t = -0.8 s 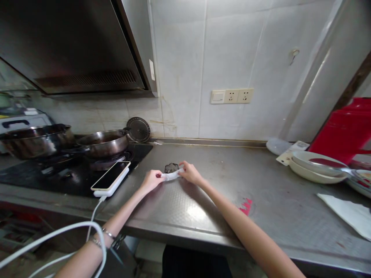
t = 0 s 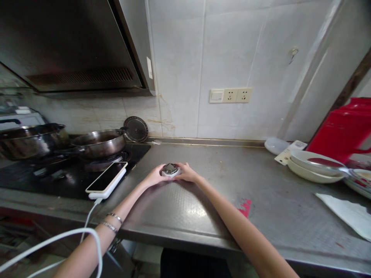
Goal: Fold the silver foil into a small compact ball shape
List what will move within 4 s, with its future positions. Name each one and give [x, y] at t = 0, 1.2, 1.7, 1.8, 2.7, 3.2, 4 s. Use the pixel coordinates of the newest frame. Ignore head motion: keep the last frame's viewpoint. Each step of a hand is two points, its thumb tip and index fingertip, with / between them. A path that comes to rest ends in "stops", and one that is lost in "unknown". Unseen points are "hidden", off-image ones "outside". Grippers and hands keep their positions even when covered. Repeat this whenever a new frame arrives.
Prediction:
small white tissue: [170, 175] [218, 178] [219, 180] [218, 179] [218, 181] [219, 182] [224, 168]
small shiny glass ashtray: [170, 170] [219, 172] [220, 175] [220, 175] [219, 176] [218, 176] [219, 179]
left hand: [171, 179]/[170, 166] [219, 183]/[217, 167] [220, 186]/[214, 166] [219, 186]/[215, 167] [219, 187]/[214, 169] [218, 187]/[214, 169] [218, 169]/[210, 152]
right hand: [173, 180]/[173, 165] [222, 183]/[220, 168] [223, 185]/[222, 170] [222, 186]/[221, 170] [221, 187]/[220, 171] [225, 186]/[226, 175] [233, 168]/[234, 171]

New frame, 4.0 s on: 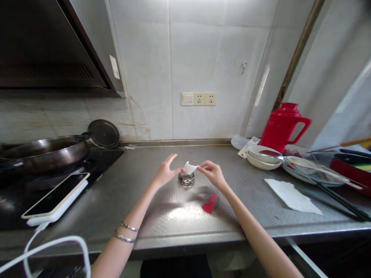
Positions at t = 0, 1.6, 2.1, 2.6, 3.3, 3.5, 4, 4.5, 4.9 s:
small white tissue: [190, 168] [187, 176] hidden hidden [185, 177] [185, 177] [186, 175] stops
left hand: [184, 169]/[178, 154] [191, 187]/[184, 166] [190, 186]/[187, 171] stops
right hand: [198, 167]/[199, 169] [197, 180]/[190, 180] [193, 183]/[183, 182] [194, 182]/[185, 184] [195, 182]/[190, 183] [194, 183]/[189, 185] [195, 182]/[187, 180] [194, 183]/[189, 186] [191, 182]/[192, 183]

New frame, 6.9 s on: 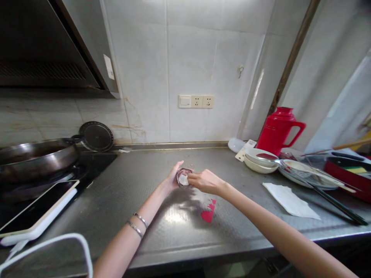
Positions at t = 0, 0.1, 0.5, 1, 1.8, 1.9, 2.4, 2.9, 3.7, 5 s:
small white tissue: [183, 179] [182, 180] [181, 177] [181, 175] [181, 173] [181, 173] [179, 167] stops
small shiny glass ashtray: [183, 179] [183, 179] [183, 177] [182, 175] [180, 171] [181, 171] [178, 169] [178, 169] [179, 169] [180, 165]
right hand: [193, 184]/[191, 185] [192, 184]/[190, 186] [196, 183]/[185, 183] [190, 188]/[182, 184] [188, 179]/[187, 180] [189, 178]/[188, 180] [189, 171]/[187, 172] [182, 182]/[176, 177] [185, 179]/[183, 179] [182, 175]/[180, 172]

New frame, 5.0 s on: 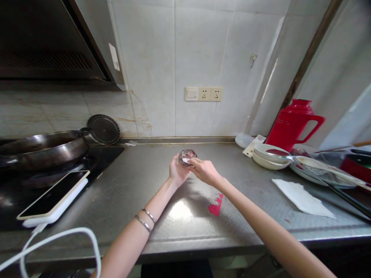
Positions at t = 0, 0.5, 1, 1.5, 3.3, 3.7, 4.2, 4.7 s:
small white tissue: [185, 160] [188, 173] [187, 169] [181, 166] [183, 170] [180, 169] [181, 173] [186, 172]
small shiny glass ashtray: [187, 158] [185, 172] [185, 171] [183, 164] [184, 168] [183, 166] [183, 168] [184, 172]
left hand: [179, 154]/[188, 154] [185, 157]/[195, 165] [186, 158]/[192, 162] [179, 155]/[185, 157] [185, 156]/[189, 159] [179, 156]/[184, 157] [175, 152]/[185, 154] [186, 159]/[189, 161]
right hand: [190, 168]/[188, 165] [195, 175]/[196, 178] [198, 172]/[195, 174] [192, 182]/[182, 174] [194, 179]/[185, 174] [183, 179]/[177, 174] [189, 178]/[186, 180] [194, 173]/[195, 177]

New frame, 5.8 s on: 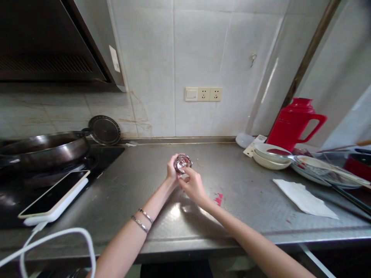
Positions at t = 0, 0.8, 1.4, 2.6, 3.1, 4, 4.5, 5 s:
small white tissue: [181, 169] [187, 171] [184, 165] [183, 159] [187, 161] [189, 165] [186, 167] [179, 164]
small shiny glass ashtray: [183, 164] [185, 169] [184, 162] [187, 172] [185, 170] [184, 167] [187, 166] [189, 165]
left hand: [176, 154]/[183, 156] [182, 152]/[195, 160] [181, 151]/[188, 154] [188, 159]/[196, 172] [181, 157]/[191, 163] [176, 160]/[186, 164] [177, 159]/[189, 160] [180, 163]/[189, 159]
right hand: [182, 178]/[176, 172] [196, 173]/[195, 176] [190, 173]/[187, 173] [190, 168]/[183, 171] [194, 171]/[188, 172] [195, 180]/[184, 172] [189, 182]/[179, 175] [183, 180]/[172, 173]

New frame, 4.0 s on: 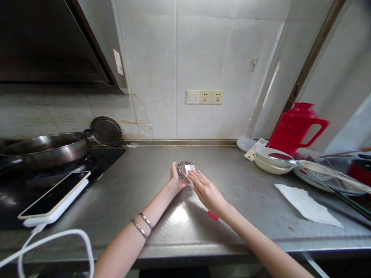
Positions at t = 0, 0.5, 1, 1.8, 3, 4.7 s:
small white tissue: [190, 168] [186, 170] [180, 167] [186, 160] [186, 165] [189, 162]
left hand: [176, 162]/[187, 166] [178, 162]/[190, 163] [181, 166]/[189, 162] [184, 160]/[197, 168] [171, 160]/[185, 162] [172, 158]/[186, 161]
right hand: [195, 184]/[185, 175] [190, 186]/[180, 178] [184, 183]/[173, 176] [195, 170]/[185, 166] [196, 181]/[182, 173] [202, 175]/[186, 170]

